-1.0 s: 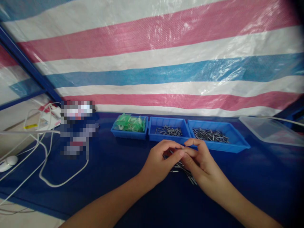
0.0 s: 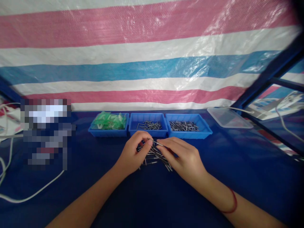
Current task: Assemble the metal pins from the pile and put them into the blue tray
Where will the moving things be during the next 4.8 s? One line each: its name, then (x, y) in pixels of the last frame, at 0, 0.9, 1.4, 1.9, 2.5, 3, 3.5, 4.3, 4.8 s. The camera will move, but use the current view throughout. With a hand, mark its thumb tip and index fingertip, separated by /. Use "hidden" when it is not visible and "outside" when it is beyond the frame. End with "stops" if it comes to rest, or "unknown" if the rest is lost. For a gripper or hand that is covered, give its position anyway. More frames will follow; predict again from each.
metal pin: hidden hidden hidden hidden (160, 140) (161, 145) (157, 144) (184, 125) hidden
left hand: (151, 141)/(153, 142) (148, 144)/(150, 146) (161, 163)/(160, 160) (161, 152)/(161, 151) (155, 144)/(156, 143) (161, 150)/(163, 149) (158, 147)/(157, 146) (160, 164)/(162, 156) (158, 156)/(157, 156)
right hand: (161, 148)/(156, 145) (187, 121)/(184, 119) (173, 135)/(169, 132) (164, 149)/(159, 146) (164, 144)/(161, 143) (165, 148)/(163, 148) (165, 147)/(163, 149) (184, 126)/(185, 123) (162, 150)/(161, 151)

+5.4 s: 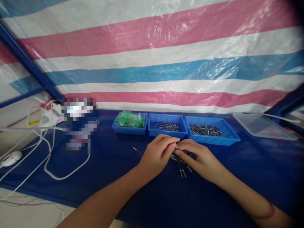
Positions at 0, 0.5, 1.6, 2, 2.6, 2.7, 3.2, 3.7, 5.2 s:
metal pin: (176, 147) (179, 145) (208, 121) hidden hidden hidden hidden hidden hidden
metal pin: hidden hidden hidden hidden (180, 150) (181, 148) (177, 147) (177, 143) hidden
left hand: (174, 146)/(180, 141) (176, 151)/(178, 143) (178, 161)/(178, 156) (177, 160)/(174, 158) (176, 151)/(176, 152) (176, 150)/(176, 151) (175, 145)/(173, 148) (174, 144)/(175, 143) (177, 157)/(175, 155)
right hand: (177, 152)/(174, 155) (181, 144)/(182, 147) (212, 126)/(212, 129) (208, 128)/(210, 126) (178, 154)/(176, 152) (178, 152)/(176, 152) (179, 151)/(179, 159) (181, 147)/(178, 145) (184, 147)/(181, 146)

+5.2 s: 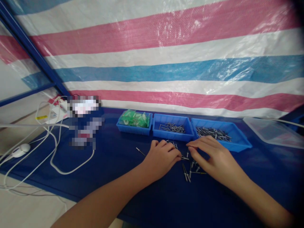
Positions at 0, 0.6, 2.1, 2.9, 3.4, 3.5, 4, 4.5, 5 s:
metal pin: hidden hidden hidden (186, 153) (185, 149) (186, 149) (223, 124) hidden hidden
left hand: (181, 159)/(180, 158) (183, 153)/(182, 151) (177, 161)/(175, 160) (184, 154)/(185, 154) (186, 153)/(185, 151) (185, 153)/(184, 152) (175, 151)/(174, 145) (170, 168)/(169, 152) (167, 150)/(167, 150)
right hand: (190, 150)/(187, 149) (187, 149)/(186, 152) (216, 133)/(214, 134) (188, 155)/(187, 154) (190, 154)/(186, 151) (189, 154)/(185, 152) (225, 130)/(221, 133) (196, 128)/(193, 131) (173, 150)/(169, 151)

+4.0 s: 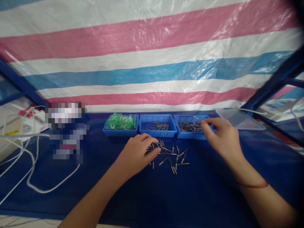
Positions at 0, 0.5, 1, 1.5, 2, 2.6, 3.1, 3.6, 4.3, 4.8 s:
metal pin: hidden hidden (155, 146) (154, 145) (157, 144) (172, 127) hidden hidden hidden hidden
left hand: (160, 149)/(159, 144) (158, 166)/(156, 151) (154, 149)/(154, 149) (153, 145)/(154, 144) (153, 145)/(155, 144) (157, 154)/(158, 148) (158, 161)/(158, 160) (153, 148)/(154, 149) (158, 150)/(156, 149) (157, 150)/(155, 146)
right hand: (200, 124)/(198, 127) (177, 126)/(174, 129) (159, 148)/(155, 151) (156, 148)/(155, 153) (159, 146)/(158, 146) (176, 129)/(178, 130) (173, 132)/(173, 132) (158, 146)/(158, 149) (158, 147)/(157, 147) (163, 143)/(162, 146)

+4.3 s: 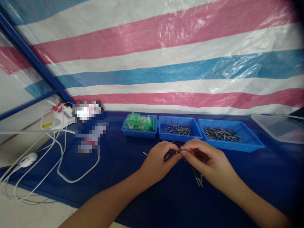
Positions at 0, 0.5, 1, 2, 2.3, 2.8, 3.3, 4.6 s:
left hand: (182, 156)/(180, 154) (182, 156)/(178, 150) (182, 169)/(183, 164) (178, 159)/(182, 155) (179, 156)/(184, 150) (180, 153)/(180, 154) (178, 150)/(178, 152) (186, 163)/(189, 163)
right hand: (184, 152)/(182, 152) (189, 148)/(187, 152) (225, 133)/(227, 134) (189, 156)/(187, 154) (185, 155)/(181, 157) (188, 151)/(186, 152) (180, 154)/(179, 158) (227, 122)/(228, 123)

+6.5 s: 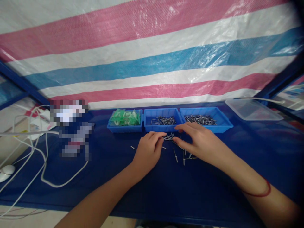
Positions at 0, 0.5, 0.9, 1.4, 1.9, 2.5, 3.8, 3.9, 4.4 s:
pile of metal pins: (173, 145) (173, 145) (173, 145) (173, 145) (173, 145) (166, 143) (165, 146) stops
metal pin: hidden (168, 137) (167, 140) (182, 118) hidden hidden hidden hidden hidden
left hand: (163, 140)/(167, 136) (167, 141)/(169, 137) (171, 143)/(169, 144) (165, 145)/(163, 137) (148, 153)/(147, 143) (163, 158)/(156, 138) (166, 146)/(168, 140) (165, 145)/(167, 140) (167, 146)/(167, 144)
right hand: (175, 138)/(173, 133) (170, 136)/(169, 138) (170, 141)/(165, 139) (188, 122)/(187, 124) (191, 137)/(190, 126) (169, 169)/(170, 141) (168, 147)/(161, 146) (169, 147)/(162, 146) (169, 143)/(169, 142)

